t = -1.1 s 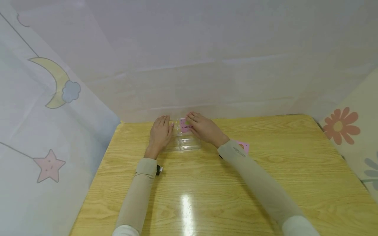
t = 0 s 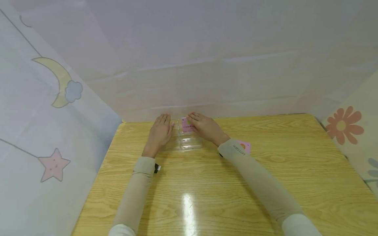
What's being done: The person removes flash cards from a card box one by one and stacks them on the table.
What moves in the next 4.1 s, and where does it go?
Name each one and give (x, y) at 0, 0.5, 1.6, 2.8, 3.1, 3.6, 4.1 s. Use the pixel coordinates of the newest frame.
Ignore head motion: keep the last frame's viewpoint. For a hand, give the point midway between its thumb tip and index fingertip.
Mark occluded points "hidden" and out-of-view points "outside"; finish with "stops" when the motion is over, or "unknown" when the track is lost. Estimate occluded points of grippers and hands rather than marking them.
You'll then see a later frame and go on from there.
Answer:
pink cabbage flash card: (188, 125) (189, 125) (190, 124) (196, 113) (199, 114) (207, 123) (217, 130)
right hand: (193, 122) (193, 122) (194, 121) (205, 111) (209, 112) (217, 119) (227, 125)

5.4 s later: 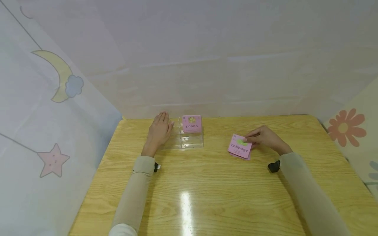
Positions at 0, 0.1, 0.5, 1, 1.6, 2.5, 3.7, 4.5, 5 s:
right hand: (249, 140) (249, 141) (250, 142) (248, 142) (248, 142) (249, 137) (230, 125) (211, 120) (203, 121)

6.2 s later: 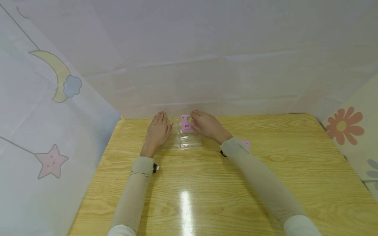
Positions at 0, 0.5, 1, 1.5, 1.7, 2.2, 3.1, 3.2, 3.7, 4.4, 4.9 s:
pink potato flash card: (190, 123) (189, 123) (189, 123) (190, 124) (190, 124) (190, 120) (197, 117) (199, 118) (205, 124) (221, 136) (234, 142)
right hand: (195, 120) (193, 120) (193, 119) (193, 119) (193, 119) (194, 115) (206, 112) (207, 113) (214, 119) (229, 130) (241, 136)

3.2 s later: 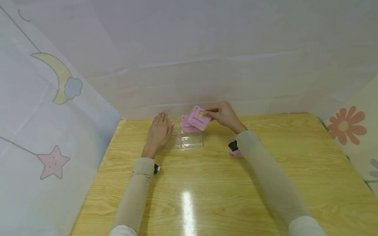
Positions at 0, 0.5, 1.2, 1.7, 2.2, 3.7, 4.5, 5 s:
pink potato flash card: (200, 118) (206, 124) (221, 137) (235, 142) (240, 147) (241, 147) stops
right hand: (207, 113) (215, 119) (229, 130) (242, 136) (248, 141) (247, 142) (245, 131) (239, 127)

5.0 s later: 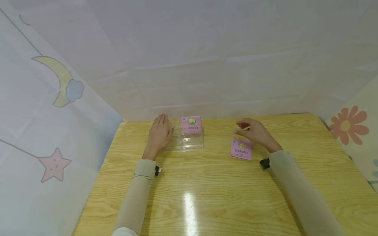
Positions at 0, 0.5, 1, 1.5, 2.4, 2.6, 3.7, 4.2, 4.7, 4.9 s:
right hand: (240, 128) (230, 125) (214, 123) (204, 122) (195, 124) (195, 123) (194, 121) (195, 121) (195, 119) (196, 117)

